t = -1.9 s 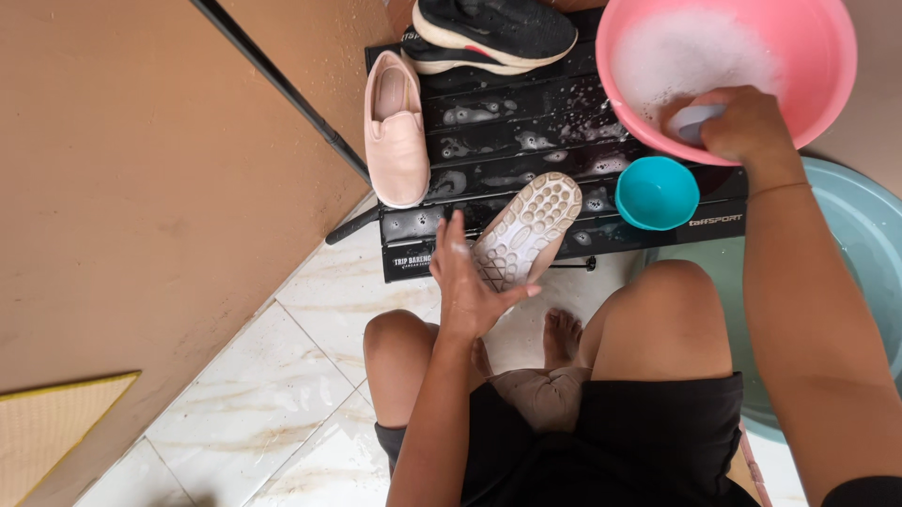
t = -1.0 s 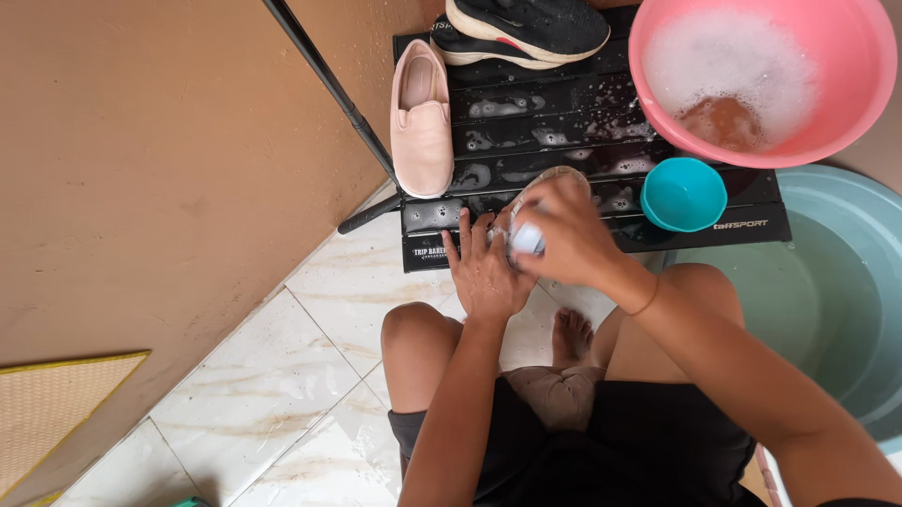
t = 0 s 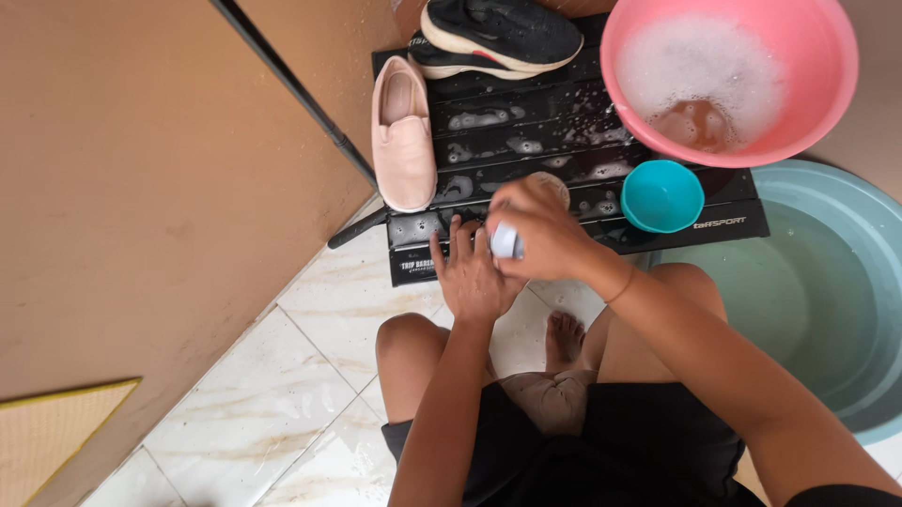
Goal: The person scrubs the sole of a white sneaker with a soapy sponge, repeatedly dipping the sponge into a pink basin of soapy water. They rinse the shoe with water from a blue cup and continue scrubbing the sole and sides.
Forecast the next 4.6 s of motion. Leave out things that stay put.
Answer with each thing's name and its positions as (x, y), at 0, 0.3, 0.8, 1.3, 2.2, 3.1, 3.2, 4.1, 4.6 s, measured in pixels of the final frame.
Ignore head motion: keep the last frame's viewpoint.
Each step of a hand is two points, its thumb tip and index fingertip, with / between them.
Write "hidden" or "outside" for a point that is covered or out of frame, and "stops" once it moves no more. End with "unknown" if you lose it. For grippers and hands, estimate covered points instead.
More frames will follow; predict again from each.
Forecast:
small pale blue scrub brush: (506, 239) (503, 248) (503, 236) (515, 202) (520, 258) (528, 261) (562, 194) (548, 215) (560, 194)
left hand: (518, 261)/(489, 233) (520, 263)/(489, 237) (529, 259)/(489, 232) (533, 256)/(488, 231) (540, 263)/(488, 232) (540, 266)/(496, 221) (535, 257)/(497, 217) (534, 255)/(494, 219) (532, 249)/(482, 208)
right hand: (500, 261)/(492, 231) (500, 272)/(490, 247) (500, 256)/(492, 225) (509, 222)/(511, 194) (512, 285)/(507, 252) (519, 283)/(515, 257) (548, 211)/(561, 181) (528, 229)/(537, 209) (540, 201)/(559, 183)

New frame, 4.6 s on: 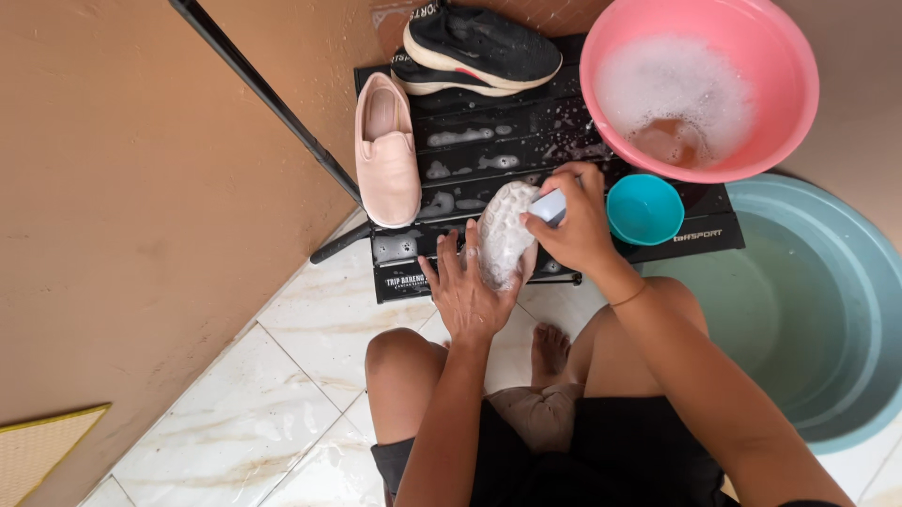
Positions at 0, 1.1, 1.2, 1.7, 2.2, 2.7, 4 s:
pale pink shoe with white treaded sole: (505, 244) (500, 262) (500, 262) (501, 263) (503, 266) (503, 266) (509, 262)
small pale blue scrub brush: (547, 207) (529, 226) (526, 224) (530, 217) (529, 224) (499, 269) (511, 279)
left hand: (519, 262)/(469, 221) (527, 282)/(476, 225) (529, 283)/(476, 225) (531, 282)/(477, 224) (525, 287)/(477, 222) stops
right hand: (527, 213)/(545, 196) (515, 239)/(529, 214) (510, 237)/(525, 211) (508, 227)/(530, 212) (509, 235)/(528, 214) (481, 292)/(488, 266) (500, 300)/(505, 277)

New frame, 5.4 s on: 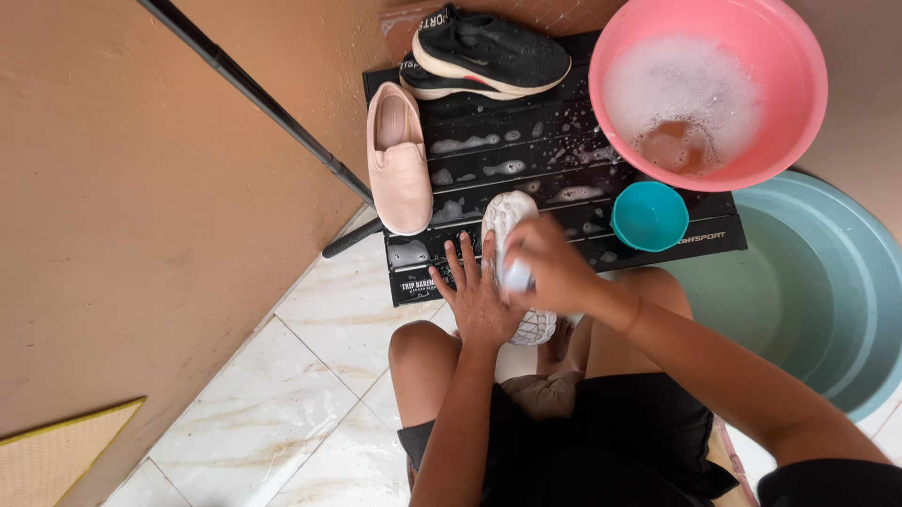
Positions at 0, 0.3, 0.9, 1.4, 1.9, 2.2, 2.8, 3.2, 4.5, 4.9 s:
pale pink shoe with white treaded sole: (516, 268) (516, 268) (517, 268) (516, 267) (518, 267) (518, 267) (517, 269) (518, 267) (516, 272) (479, 254)
small pale blue scrub brush: (517, 275) (511, 285) (515, 282) (508, 268) (539, 222) (538, 242) (511, 269) (527, 202) (532, 202) (530, 256)
left hand: (532, 290)/(488, 234) (526, 293)/(487, 236) (534, 293)/(489, 237) (535, 286)/(488, 236) (550, 290)/(490, 231) (550, 289)/(489, 231) (543, 290)/(488, 233) (549, 291)/(490, 233) (533, 292)/(493, 224) (509, 272)/(503, 207)
right hand: (504, 294)/(510, 268) (500, 307)/(503, 283) (504, 307)/(505, 282) (497, 296)/(495, 256) (519, 234)/(526, 217) (521, 253)/(529, 240) (505, 273)/(503, 252) (517, 219)/(522, 195) (521, 218)/(522, 193) (512, 269)/(520, 247)

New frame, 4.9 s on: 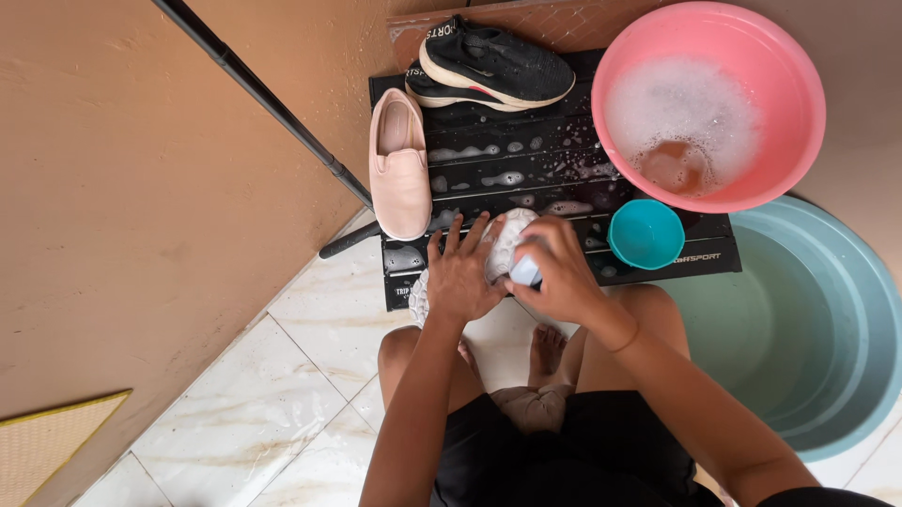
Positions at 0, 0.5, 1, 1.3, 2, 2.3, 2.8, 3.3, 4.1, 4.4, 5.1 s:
pale pink shoe with white treaded sole: (476, 263) (475, 265) (477, 263) (475, 264) (476, 268) (477, 266) (494, 260) stops
small pale blue scrub brush: (527, 268) (521, 250) (536, 226) (520, 243) (524, 214) (516, 218) (528, 209) (518, 226) (531, 198) (522, 203) (512, 234)
left hand: (505, 283)/(502, 218) (510, 270)/(500, 217) (516, 270)/(501, 218) (519, 268)/(499, 219) (516, 270)/(481, 224) (507, 273)/(479, 226) (516, 270)/(480, 225) (516, 276)/(481, 230) (514, 274)/(480, 228) (511, 275)/(469, 227) (512, 275)/(472, 240)
right hand: (509, 280)/(518, 259) (509, 268)/(512, 239) (521, 241)/(532, 214) (510, 259)/(513, 232) (510, 230)/(520, 208) (505, 234)/(516, 210) (511, 219)/(523, 197) (506, 239)/(514, 215) (518, 215)/(534, 186) (511, 222)/(520, 197) (500, 249)/(503, 219)

